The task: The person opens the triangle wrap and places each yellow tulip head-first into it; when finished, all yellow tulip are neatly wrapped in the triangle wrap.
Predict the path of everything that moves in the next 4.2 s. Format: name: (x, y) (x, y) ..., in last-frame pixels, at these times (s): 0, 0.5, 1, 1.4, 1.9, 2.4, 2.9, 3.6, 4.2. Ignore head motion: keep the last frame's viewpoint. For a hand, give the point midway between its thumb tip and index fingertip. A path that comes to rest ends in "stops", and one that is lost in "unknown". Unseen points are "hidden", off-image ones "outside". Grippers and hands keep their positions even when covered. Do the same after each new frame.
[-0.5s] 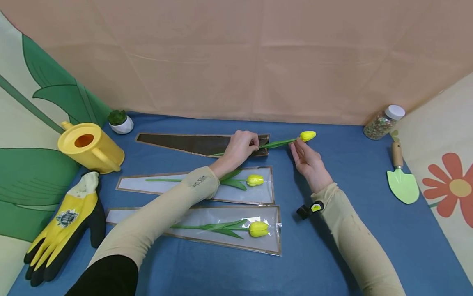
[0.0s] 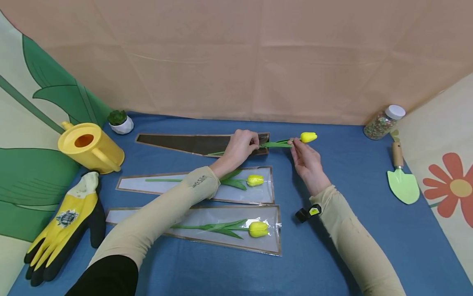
yellow tulip with green stem: (275, 144) (269, 145) (261, 146) (255, 147) (247, 147) (243, 147) stops
right hand: (291, 139) (285, 141) (277, 142) (271, 142) (265, 142) (263, 144) (267, 144) (279, 141) (284, 145)

